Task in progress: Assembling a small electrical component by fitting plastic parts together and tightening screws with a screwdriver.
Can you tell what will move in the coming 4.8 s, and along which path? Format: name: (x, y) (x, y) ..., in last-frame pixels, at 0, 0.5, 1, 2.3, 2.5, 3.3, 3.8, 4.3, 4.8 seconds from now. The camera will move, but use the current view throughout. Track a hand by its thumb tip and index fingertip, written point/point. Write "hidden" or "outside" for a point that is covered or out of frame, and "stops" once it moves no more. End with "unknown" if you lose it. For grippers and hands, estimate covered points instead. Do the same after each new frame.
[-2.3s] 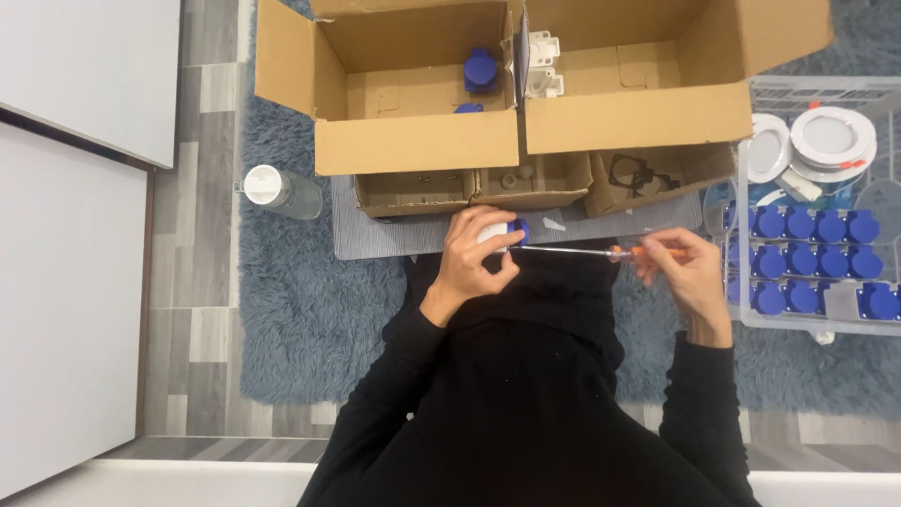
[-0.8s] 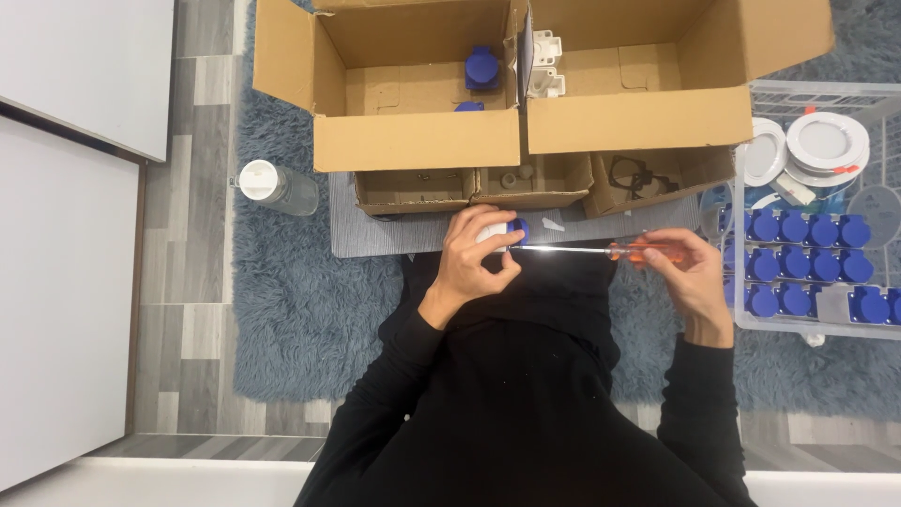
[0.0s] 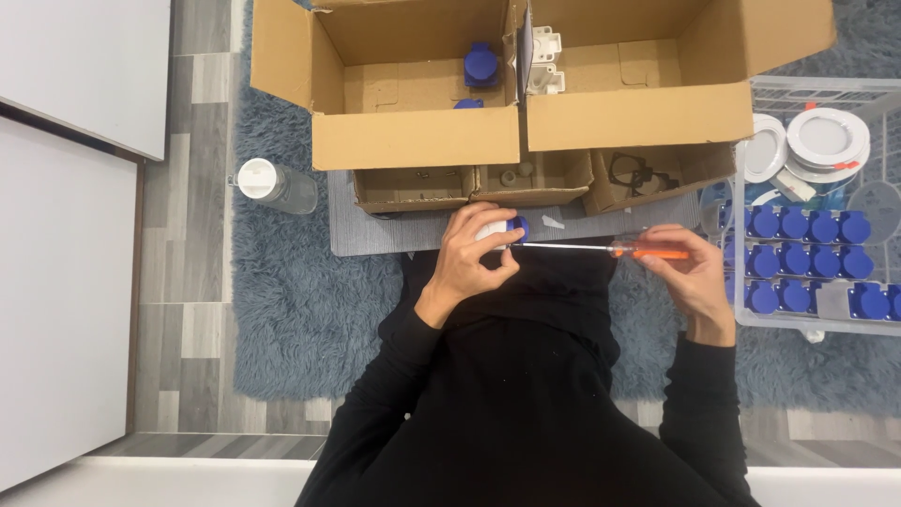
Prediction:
orange-handled screwdriver: (605, 249) (604, 250) (604, 248) (605, 254) (605, 254) (604, 254) (615, 253) (628, 251) (625, 247)
left hand: (507, 250)/(524, 234) (507, 248)/(523, 234) (508, 249)/(524, 234) (511, 248)/(525, 235) (510, 248)/(524, 235) (509, 251)/(523, 236) (518, 244)/(524, 231) (466, 215)/(474, 212) (495, 245)/(494, 231)
right hand: (641, 256)/(647, 237) (647, 244)/(644, 236) (642, 252)/(643, 238) (644, 256)/(642, 243) (641, 261)/(645, 245) (648, 246)/(636, 245) (664, 252)/(657, 245) (682, 250)/(672, 241) (674, 260)/(670, 242)

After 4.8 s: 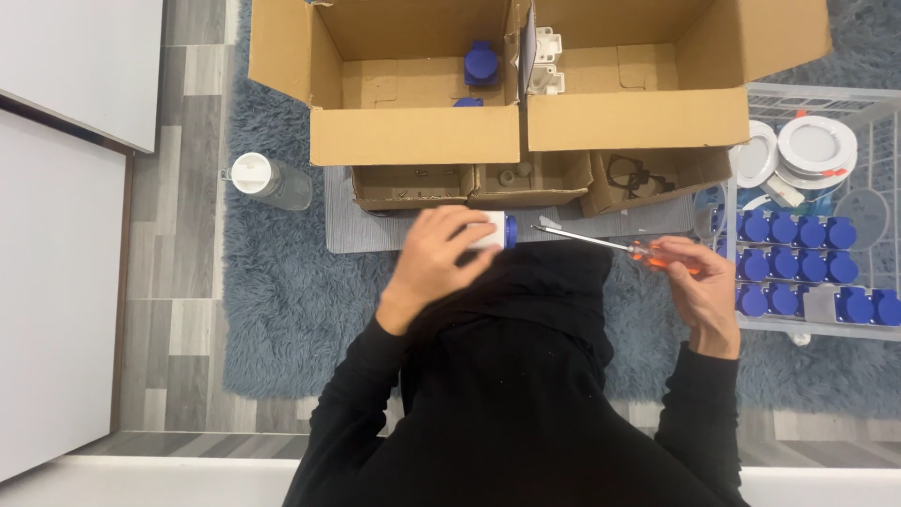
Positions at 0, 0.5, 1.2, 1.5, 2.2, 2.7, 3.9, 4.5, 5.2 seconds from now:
orange-handled screwdriver: (622, 248) (620, 247) (610, 253) (609, 252) (611, 252) (607, 254) stops
left hand: (495, 243)/(494, 229) (507, 255)/(511, 214) (518, 255)/(515, 241) (516, 253)/(514, 239) (518, 253)/(518, 239) (518, 255)/(520, 239) (514, 253)/(521, 241) stops
right hand: (670, 261)/(666, 243) (688, 248)/(672, 238) (676, 247)/(660, 241) (673, 247)/(658, 240) (671, 243)/(656, 239) (656, 245)/(644, 246) (662, 246)/(639, 241) (644, 255)/(642, 240) (657, 244)/(636, 246)

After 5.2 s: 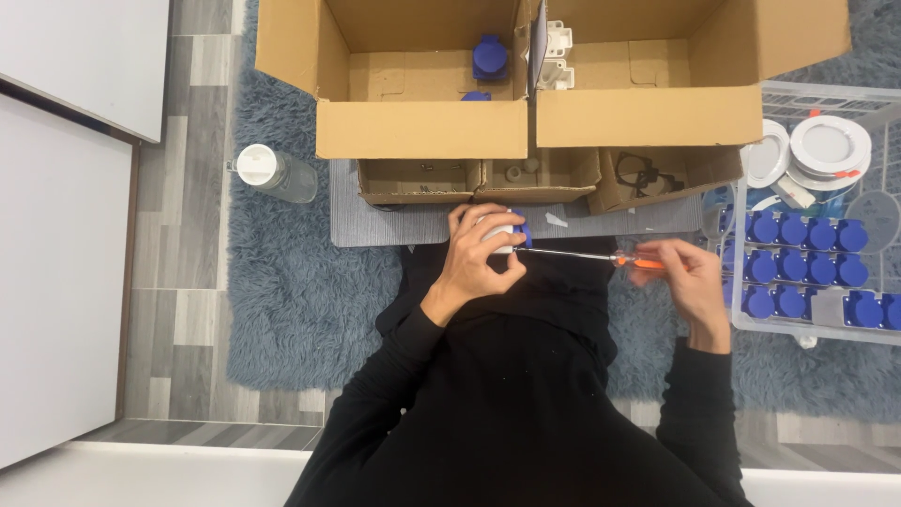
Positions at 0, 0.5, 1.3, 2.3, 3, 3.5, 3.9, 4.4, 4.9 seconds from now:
orange-handled screwdriver: (608, 258) (610, 256) (617, 258) (515, 289) (513, 289) (511, 291) stops
blue socket with hinged cap: (522, 235) (522, 233) (520, 231) (524, 232) (517, 233) (512, 238) (502, 241) (520, 268) (535, 287)
left hand: (515, 254)/(525, 241) (516, 253)/(525, 241) (515, 239)/(520, 238) (487, 228)/(483, 223) (507, 261)/(532, 234) (520, 264)/(535, 225) (518, 264)/(520, 235) (540, 292)/(533, 268) (553, 318)/(546, 284)
right hand: (664, 245)/(643, 246) (644, 258)/(650, 244) (664, 271)/(668, 259) (537, 301)/(535, 285) (536, 302)/(529, 287) (535, 303)/(533, 289) (541, 301)/(533, 290) (546, 325)/(542, 321) (561, 264)/(551, 269)

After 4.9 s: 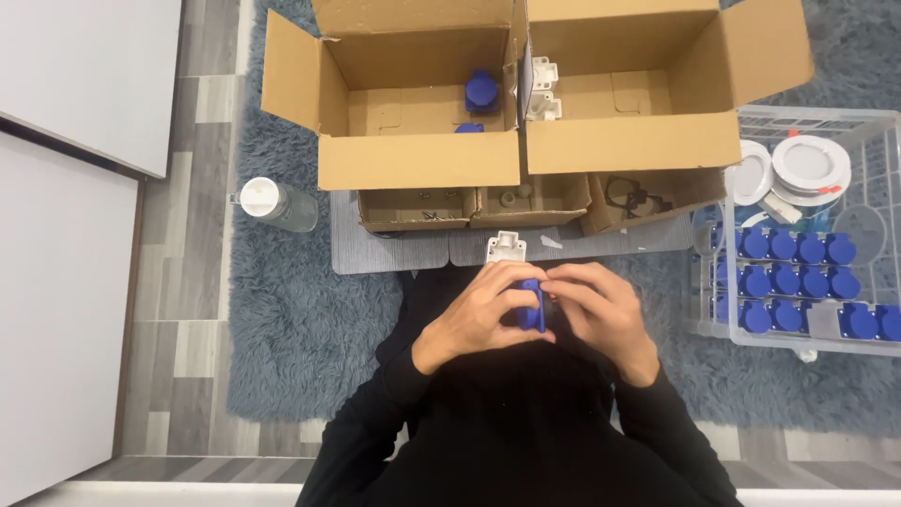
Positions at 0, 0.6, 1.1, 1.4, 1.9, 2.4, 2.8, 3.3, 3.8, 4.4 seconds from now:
orange-handled screwdriver: (502, 309) (502, 309) (502, 309) (502, 309) (511, 313) (573, 313) (569, 295) (571, 296) (564, 300) (558, 303)
blue socket with hinged cap: (531, 304) (470, 272) (466, 270) (467, 263) (462, 264) (456, 269) (460, 275) (462, 277) (458, 277) (452, 274)
thin black gasket: (545, 301) (653, 228) hidden hidden hidden hidden hidden hidden hidden hidden
left hand: (550, 334)/(541, 301) (501, 298)/(474, 270) (494, 307)/(469, 266) (481, 293)/(471, 251) (440, 268)/(469, 251) (459, 267)/(464, 256) (479, 286)/(478, 262) (486, 273)/(480, 269) (484, 268)/(476, 271) (478, 264)/(472, 267)
right hand: (556, 281)/(545, 286) (690, 227)/(682, 218) (659, 247)/(653, 236) (547, 325)/(536, 306) (539, 323)/(533, 310) (610, 333)/(602, 313) (602, 319)/(602, 301) (594, 316)/(596, 302) (581, 320)/(581, 296) (579, 324)/(581, 301)

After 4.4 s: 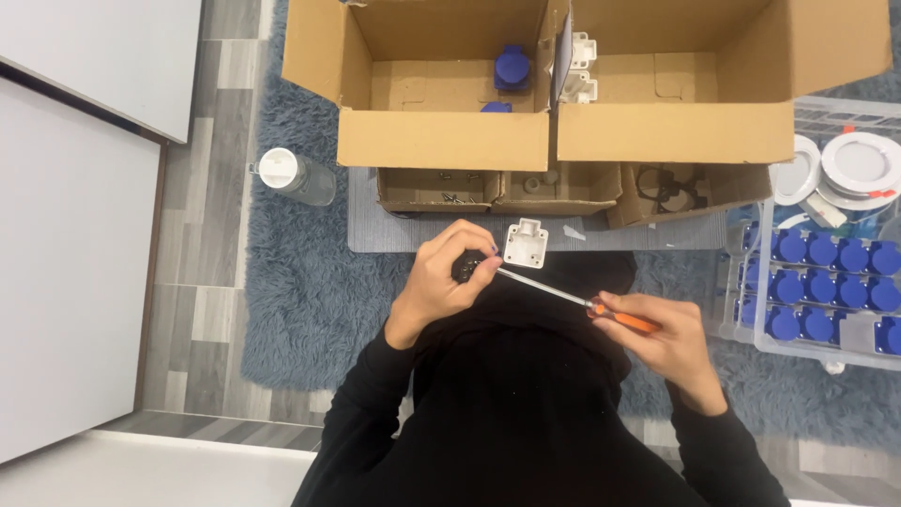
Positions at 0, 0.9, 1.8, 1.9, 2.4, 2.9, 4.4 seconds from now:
orange-handled screwdriver: (581, 301) (580, 299) (566, 292) (569, 289) (565, 289) (566, 295) (554, 300)
blue socket with hinged cap: (472, 263) (472, 259) (469, 254) (471, 251) (467, 248) (459, 246) (460, 250)
left hand: (498, 255)/(492, 257) (502, 252)/(489, 254) (501, 251)/(482, 247) (502, 246)/(483, 246) (504, 237)/(483, 241) (497, 231)/(478, 235) (493, 235)/(481, 246)
right hand: (598, 322)/(602, 299) (606, 306)/(603, 297) (602, 297)/(602, 291) (597, 298)/(601, 288) (580, 307)/(587, 290) (584, 308)/(592, 295) (570, 318)/(569, 297)

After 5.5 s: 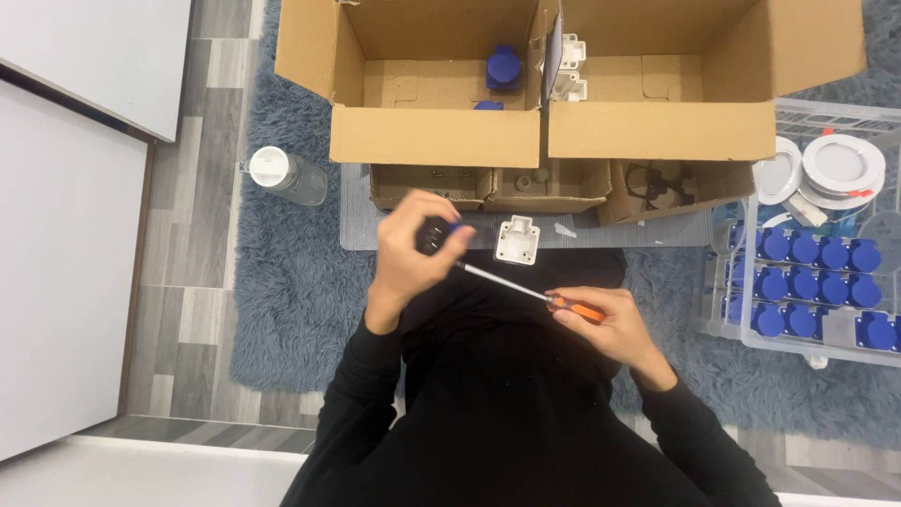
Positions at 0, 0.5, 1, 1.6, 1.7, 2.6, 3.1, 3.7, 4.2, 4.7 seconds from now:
orange-handled screwdriver: (536, 294) (531, 293) (461, 293) stops
blue socket with hinged cap: (439, 235) (444, 244) (514, 277) (518, 288) (519, 290) (525, 300) (532, 308) (543, 297) (541, 297) (524, 300)
left hand: (470, 224)/(454, 223) (475, 258)/(462, 211) (504, 257)/(537, 249) (510, 273)/(543, 266) (509, 272)/(541, 267) (516, 275)/(548, 280) (512, 274)/(543, 289) (525, 285)/(540, 308) (520, 277)/(544, 307) (508, 268)/(535, 292)
right hand: (554, 313)/(551, 295) (546, 305)/(547, 291) (498, 309)/(530, 261) (499, 306)/(522, 262) (498, 307)/(521, 262) (502, 317)/(525, 269) (520, 342)/(522, 277) (582, 259)/(551, 287) (586, 275)/(543, 285) (520, 333)/(525, 277)

